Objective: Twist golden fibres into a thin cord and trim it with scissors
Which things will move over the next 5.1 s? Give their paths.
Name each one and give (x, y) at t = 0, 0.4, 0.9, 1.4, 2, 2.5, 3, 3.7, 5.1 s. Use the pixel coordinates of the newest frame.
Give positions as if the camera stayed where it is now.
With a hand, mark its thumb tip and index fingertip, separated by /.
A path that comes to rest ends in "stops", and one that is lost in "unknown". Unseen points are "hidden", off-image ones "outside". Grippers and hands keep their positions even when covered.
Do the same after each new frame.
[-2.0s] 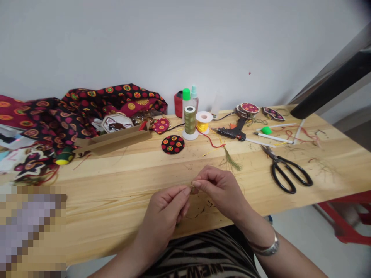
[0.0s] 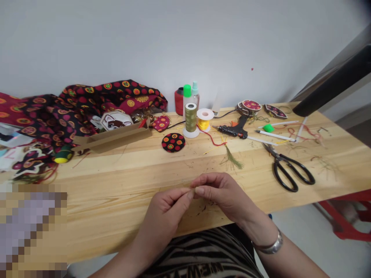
golden fibre bundle: (193, 191) (194, 192) (195, 189) (192, 190) (194, 190) (195, 187) (192, 190) (172, 178) (187, 182)
left hand: (193, 193)/(195, 209) (195, 197)/(199, 214) (195, 196)/(199, 210) (191, 191)/(194, 205) (187, 184)/(201, 188) (194, 189)/(202, 189) (191, 192)/(198, 189) (175, 177)/(177, 163) (164, 187)/(170, 163)
right hand: (194, 191)/(193, 188) (193, 188)/(198, 194) (196, 184)/(199, 190) (199, 186)/(192, 184) (196, 182)/(201, 188) (196, 180)/(200, 186) (192, 181)/(194, 187) (179, 188)/(167, 184) (200, 185)/(199, 194)

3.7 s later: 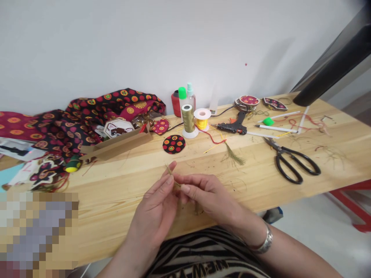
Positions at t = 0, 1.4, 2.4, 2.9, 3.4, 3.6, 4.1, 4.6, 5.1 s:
golden fibre bundle: (173, 178) (188, 182) hidden hidden hidden (157, 169) (156, 190) (170, 196) (177, 181)
left hand: (176, 177)/(178, 164) (165, 187)/(169, 164) unknown
right hand: (180, 187)/(169, 185) (201, 183)/(201, 192) unknown

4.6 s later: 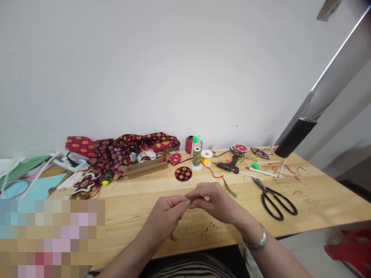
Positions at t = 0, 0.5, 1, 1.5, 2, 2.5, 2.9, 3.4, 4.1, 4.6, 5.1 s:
golden fibre bundle: (188, 202) (191, 196) (185, 202) (182, 204) (181, 204) (181, 204) (180, 204) (187, 201) (189, 203) (189, 203) (178, 202)
black-handled scissors: (272, 196) (272, 196) (272, 196) (271, 197) (257, 198) (232, 199) (217, 210) (214, 204) (215, 205) (215, 206) (239, 198)
left hand: (191, 198)/(191, 211) (194, 192)/(196, 200) (191, 189)/(193, 194) (189, 188)/(191, 193) (189, 189)/(190, 193) (188, 188)/(190, 192) (186, 189)/(188, 192) (192, 194)/(195, 197) (193, 197)/(197, 199) (193, 197)/(197, 201) (183, 190)/(186, 192)
right hand: (189, 204)/(183, 200) (196, 192)/(194, 197) (253, 189)/(252, 186) (282, 205)/(277, 200) unknown

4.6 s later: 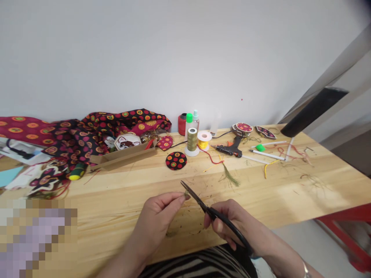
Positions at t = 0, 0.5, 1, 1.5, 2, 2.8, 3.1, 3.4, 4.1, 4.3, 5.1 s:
golden fibre bundle: (181, 203) (167, 203) (167, 201) (170, 203) (168, 207) (191, 198) (181, 200) (178, 202) (184, 193) (180, 197) (189, 202)
black-handled scissors: (219, 219) (248, 197) (266, 184) (273, 180) stops
left hand: (186, 196)/(192, 199) (173, 187)/(177, 187) (172, 186)/(176, 185) (175, 187)/(179, 187) (171, 191)/(175, 189) (191, 200)/(198, 199) (185, 191)/(190, 196) (182, 189)/(187, 193) (182, 195)/(187, 189) (181, 191)/(185, 185) (190, 198)/(195, 193)

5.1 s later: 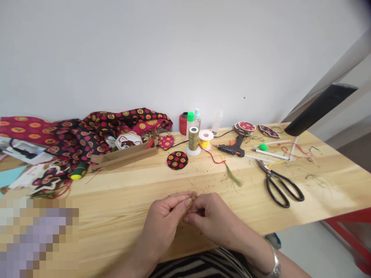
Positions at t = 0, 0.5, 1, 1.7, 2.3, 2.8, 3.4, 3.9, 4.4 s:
golden fibre bundle: (190, 202) (190, 203) (188, 203) (192, 199) (192, 196) (195, 199) (184, 199) (180, 188) (177, 186)
left hand: (191, 199)/(197, 194) (193, 199)/(196, 192) (194, 198)/(198, 193) (193, 200)/(198, 199) (192, 196)/(199, 199) (197, 200)/(199, 203) (186, 193)/(189, 192) (177, 183)/(179, 179) (174, 182)/(173, 174)
right hand: (188, 217)/(192, 228) (186, 220)/(194, 229) (182, 220)/(195, 230) (191, 202)/(188, 194) (194, 192)/(200, 199) (195, 190)/(200, 195) (193, 178)/(186, 173) (181, 185)/(169, 188) (176, 193)/(169, 186)

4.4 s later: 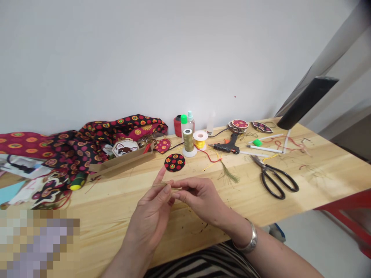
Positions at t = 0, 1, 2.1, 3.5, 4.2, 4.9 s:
golden fibre bundle: (174, 188) (170, 180) (184, 184) (186, 208) (183, 211) (177, 207)
left hand: (170, 184)/(169, 177) (158, 179)/(156, 178) unknown
right hand: (173, 194)/(166, 188) (192, 176)/(190, 179) (192, 179)/(191, 185) (190, 186)/(189, 192) (233, 163)/(231, 163) (272, 178)/(270, 175)

